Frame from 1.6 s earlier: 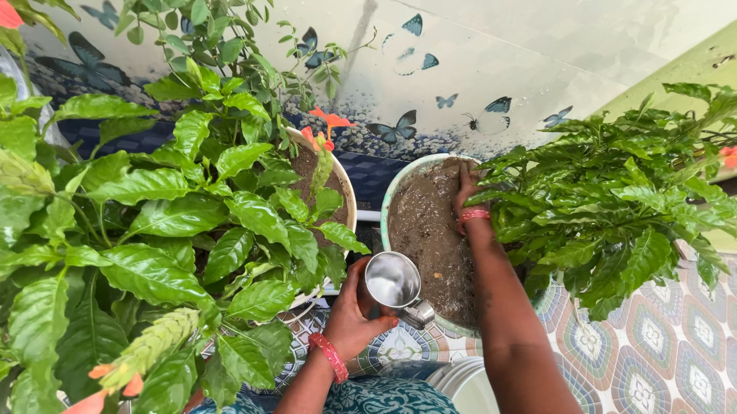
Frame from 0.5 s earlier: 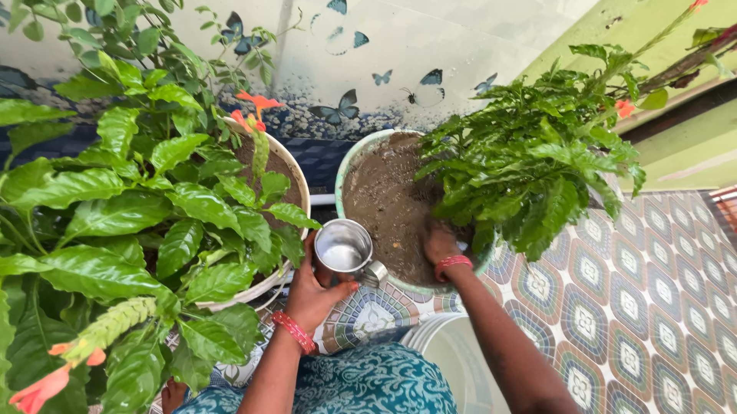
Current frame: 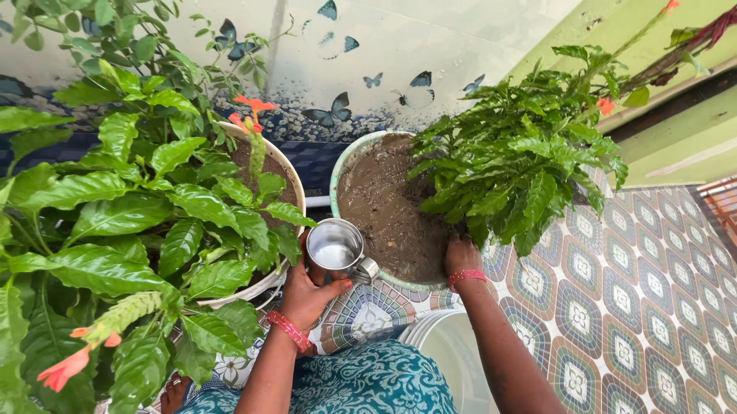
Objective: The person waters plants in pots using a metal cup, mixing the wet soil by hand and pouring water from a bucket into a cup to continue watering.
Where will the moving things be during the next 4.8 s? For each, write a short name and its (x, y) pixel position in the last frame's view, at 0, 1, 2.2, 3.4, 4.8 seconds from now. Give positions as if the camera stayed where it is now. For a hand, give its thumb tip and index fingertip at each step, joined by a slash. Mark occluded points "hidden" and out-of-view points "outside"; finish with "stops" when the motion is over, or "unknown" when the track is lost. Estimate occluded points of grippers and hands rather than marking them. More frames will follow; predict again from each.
steel cup with handle: (334, 248) (352, 249) (341, 249) (339, 248) (337, 244)
left hand: (348, 286)/(312, 231) (361, 283)/(330, 231) (350, 283)/(319, 231) (349, 283)/(321, 230) (348, 283)/(324, 228)
right hand: (454, 243)/(453, 238) (390, 125)/(391, 130) (367, 189)/(371, 175) (419, 231)/(437, 217) (427, 258)/(434, 253)

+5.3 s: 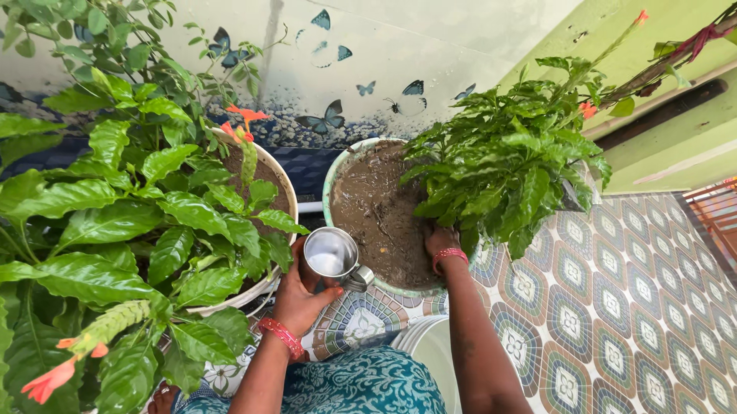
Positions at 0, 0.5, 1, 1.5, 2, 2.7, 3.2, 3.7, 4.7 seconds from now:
steel cup with handle: (329, 255) (329, 257) (327, 254) (334, 252) (337, 255) (369, 252) (348, 242) (343, 240) (328, 240)
left hand: (341, 293)/(315, 237) (340, 294)/(312, 238) (338, 291)/(311, 236) (343, 288)/(317, 235) (347, 290)/(321, 237) (377, 283)/(351, 232) (360, 277)/(330, 223) (355, 274)/(325, 222) (346, 273)/(312, 223)
right hand: (426, 229)/(433, 221) (420, 254)/(423, 249) (407, 225)/(412, 219) (411, 205)/(415, 205) (401, 229)/(405, 225) (425, 254)/(424, 250) (433, 251)/(431, 244) (422, 264)/(423, 260) (339, 238)/(333, 225)

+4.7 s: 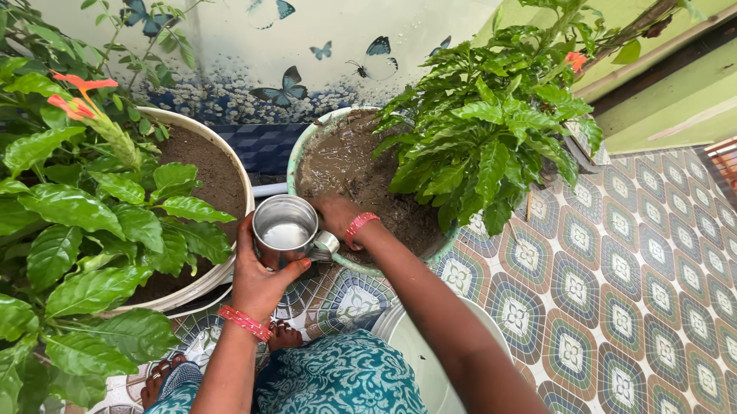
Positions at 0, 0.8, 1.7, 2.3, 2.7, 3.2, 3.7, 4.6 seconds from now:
right hand: (312, 223)/(306, 208) (349, 214)/(334, 203) (402, 261)/(388, 249) (351, 254)/(343, 235) (410, 227)/(399, 223) (347, 224)/(352, 203) (404, 216)/(405, 211) (393, 232)/(382, 225)

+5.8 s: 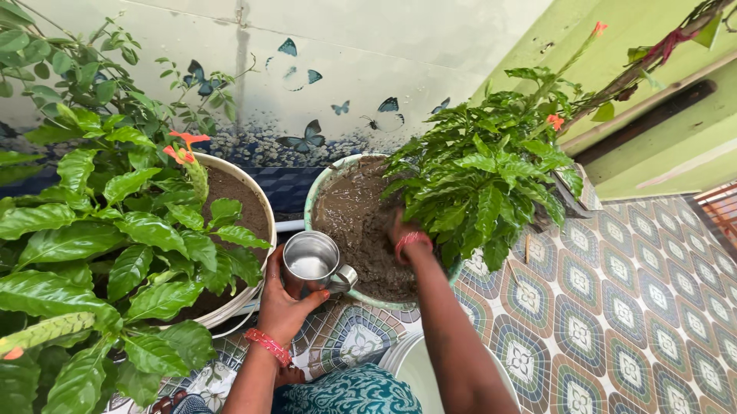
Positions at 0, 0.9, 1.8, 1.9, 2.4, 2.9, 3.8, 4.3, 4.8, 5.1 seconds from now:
right hand: (393, 224)/(398, 222) (368, 237)/(384, 232) (375, 164)/(384, 151) (371, 169)/(374, 159) (363, 159)/(365, 162) (374, 201)/(377, 193) (390, 156)/(389, 145) (399, 150)/(395, 143) (395, 147)/(402, 135) (382, 151)/(374, 142)

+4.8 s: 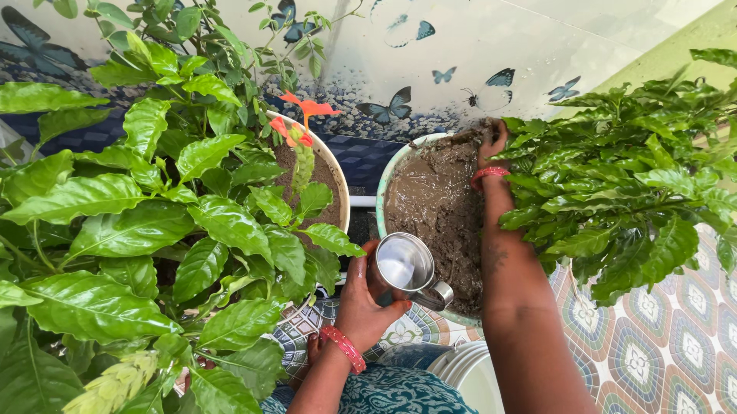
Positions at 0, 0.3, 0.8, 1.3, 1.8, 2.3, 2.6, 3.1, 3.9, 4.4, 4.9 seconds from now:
steel cup with handle: (403, 265) (402, 266) (401, 264) (401, 265) (392, 260) (389, 260) (390, 261) (396, 264) (389, 261) (390, 260) (437, 267)
left hand: (411, 305)/(379, 243) (410, 305)/(378, 244) (408, 305)/(379, 243) (407, 305)/(377, 243) (401, 304)/(367, 241) (397, 307)/(364, 240) (402, 306)/(375, 242) (407, 307)/(381, 243) (400, 303)/(372, 241) (400, 305)/(374, 243) (427, 298)/(421, 237)
right hand: (486, 129)/(497, 116) (470, 133)/(464, 121) (461, 141)/(463, 142) (461, 148)/(475, 138) (444, 209)/(435, 185) (479, 255)/(495, 241) (481, 246)/(501, 256) (426, 229)/(433, 221) (429, 284)/(421, 259) (491, 263)/(493, 249) (461, 223)/(457, 221)

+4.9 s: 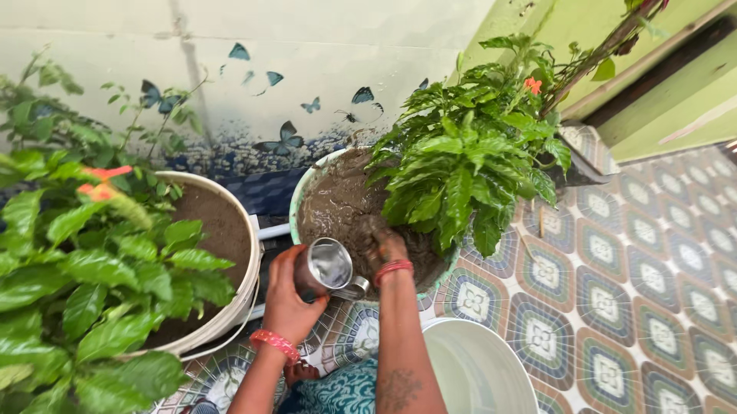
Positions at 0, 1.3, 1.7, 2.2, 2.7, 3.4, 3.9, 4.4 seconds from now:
steel cup with handle: (325, 267) (333, 236) (340, 239) (332, 238) (332, 235) (327, 230) (325, 228) (332, 233)
left hand: (324, 295)/(303, 246) (328, 265)/(314, 212) (332, 265)/(323, 214) (330, 269)/(312, 216) (324, 264)/(313, 211) (325, 261)/(305, 207) (328, 257)/(300, 207) (324, 261)/(327, 209)
right hand: (374, 222)/(372, 221) (356, 220)/(358, 222) (346, 223)/(345, 229) (335, 224)/(332, 235) (339, 232)/(330, 233) (342, 236)/(355, 228) (344, 222)/(337, 225) (335, 238)/(336, 219)

